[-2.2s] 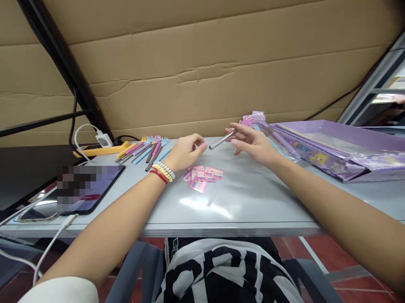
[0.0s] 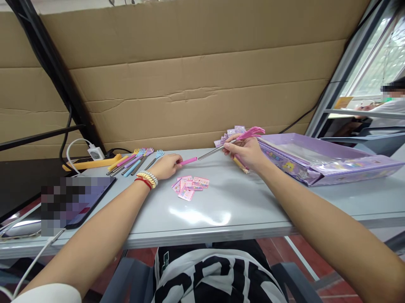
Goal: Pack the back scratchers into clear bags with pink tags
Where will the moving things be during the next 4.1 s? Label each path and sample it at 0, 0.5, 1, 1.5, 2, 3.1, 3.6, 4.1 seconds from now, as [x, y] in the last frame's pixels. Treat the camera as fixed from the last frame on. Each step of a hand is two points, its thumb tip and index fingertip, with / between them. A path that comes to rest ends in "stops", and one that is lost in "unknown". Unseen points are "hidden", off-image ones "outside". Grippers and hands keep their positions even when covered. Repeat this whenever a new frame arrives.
pink back scratcher with metal shaft: [230, 143] [236, 144] [229, 148] [227, 148] [222, 157] stops
pink handle grip: [187, 162] [189, 155] [189, 158] [193, 156] [190, 164] [202, 166] [199, 164] [205, 166]
left hand: [180, 165]/[181, 166] [182, 158]/[182, 162] [187, 158]/[173, 165] [191, 157]/[183, 167] [190, 165]/[187, 169] [204, 168]/[197, 176] [202, 162]/[199, 170] [205, 170]/[199, 174]
right hand: [224, 145]/[226, 145] [235, 138]/[227, 144] [232, 144]/[221, 148] [234, 134]/[225, 148] [228, 147]/[237, 154] [220, 148]/[229, 158] stops

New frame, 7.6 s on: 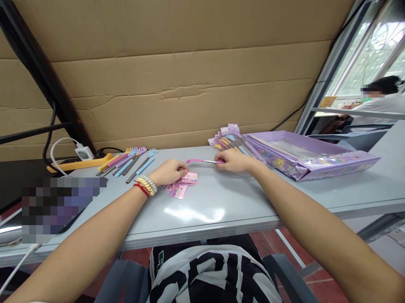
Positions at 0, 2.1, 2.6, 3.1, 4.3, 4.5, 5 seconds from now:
pink back scratcher with metal shaft: [212, 162] [286, 141] [286, 145] hidden hidden [212, 146] [202, 158]
clear plastic bag: hidden hidden hidden hidden [170, 141] [167, 141] [150, 131]
left hand: [187, 172]/[187, 176] [187, 175]/[186, 177] [188, 175]/[187, 175] [188, 175]/[186, 176] [180, 149]/[180, 156] [176, 146]/[175, 152] [179, 152]/[174, 157]
right hand: [218, 166]/[219, 167] [285, 152]/[287, 155] [290, 156]/[293, 155] unknown

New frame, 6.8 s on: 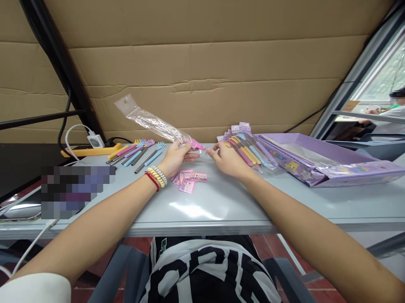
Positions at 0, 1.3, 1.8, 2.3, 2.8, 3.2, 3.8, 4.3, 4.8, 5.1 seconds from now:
pink back scratcher with metal shaft: [208, 150] [193, 143] [187, 146] [179, 146] [186, 143] [188, 142] [189, 142] [180, 141] [190, 140] [192, 135]
pink handle grip: hidden [205, 152] [200, 153] [197, 157] [196, 161] [196, 157] [195, 159] [187, 155] [193, 160] [195, 155]
clear plastic bag: [158, 126] [155, 120] [159, 129] [154, 129] [182, 137] [187, 139] [188, 140] [179, 139] [189, 136] [191, 131]
left hand: [194, 141]/[192, 143] [196, 142]/[197, 149] [200, 149]/[200, 155] [181, 132]/[180, 139] [204, 155]/[202, 162] [207, 160]/[204, 166] [200, 150]/[198, 153] [191, 148]/[190, 151] [202, 157]/[197, 151] [202, 164]/[200, 149]
right hand: [207, 149]/[213, 152] [204, 152]/[204, 148] [202, 157]/[205, 159] [206, 171]/[203, 157] [200, 177]/[207, 161] [201, 172]/[195, 155] [199, 173]/[197, 156] [198, 178]/[193, 169] [200, 165]/[206, 170] [199, 163]/[210, 167]

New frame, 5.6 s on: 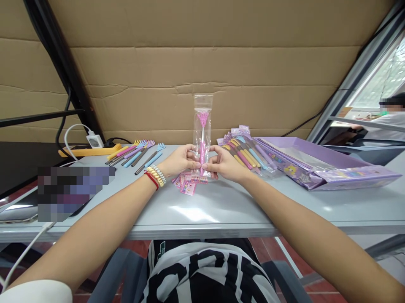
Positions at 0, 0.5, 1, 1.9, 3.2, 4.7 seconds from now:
pink back scratcher with metal shaft: [202, 138] [209, 138] [209, 135] [220, 136] [211, 141] [218, 134]
pink handle grip: [202, 157] [205, 156] [205, 155] [211, 155] [210, 158] [215, 151]
clear plastic bag: [202, 135] [209, 132] [211, 125] [223, 127] [211, 133] [220, 124]
left hand: [203, 167]/[202, 154] [205, 167]/[205, 157] [206, 165]/[206, 162] [199, 157]/[197, 152] [195, 183]/[192, 178] [183, 170]/[187, 167]
right hand: [201, 168]/[204, 154] [200, 169]/[200, 161] [201, 166]/[203, 161] [202, 165]/[208, 160] [208, 168]/[210, 165] [210, 161]/[214, 160]

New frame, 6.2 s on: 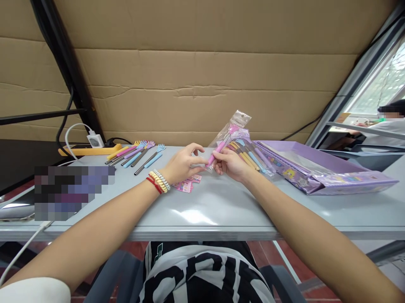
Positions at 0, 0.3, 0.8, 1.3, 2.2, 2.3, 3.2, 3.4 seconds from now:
pink back scratcher with metal shaft: [224, 142] [222, 142] [217, 140] [219, 143] [220, 145] [220, 143] [216, 147] [215, 146]
pink handle grip: [215, 155] [214, 155] [212, 154] [211, 159] [212, 160] [212, 161] [209, 163] [208, 160]
clear plastic bag: [225, 139] [224, 138] [218, 135] [221, 137] [223, 133] [223, 134] [217, 140] [218, 138]
left hand: [204, 167]/[207, 165] [205, 166]/[208, 169] [211, 172]/[204, 174] [207, 179]/[202, 169] [206, 180]/[206, 173] [206, 180]/[208, 172] [211, 180]/[208, 172] [207, 178]/[205, 170]
right hand: [209, 153]/[213, 161] [208, 156]/[210, 159] [205, 161]/[207, 161] [204, 176]/[207, 170] [203, 175]/[207, 172] [203, 173]/[207, 171] [201, 172]/[204, 176] [199, 170]/[206, 173]

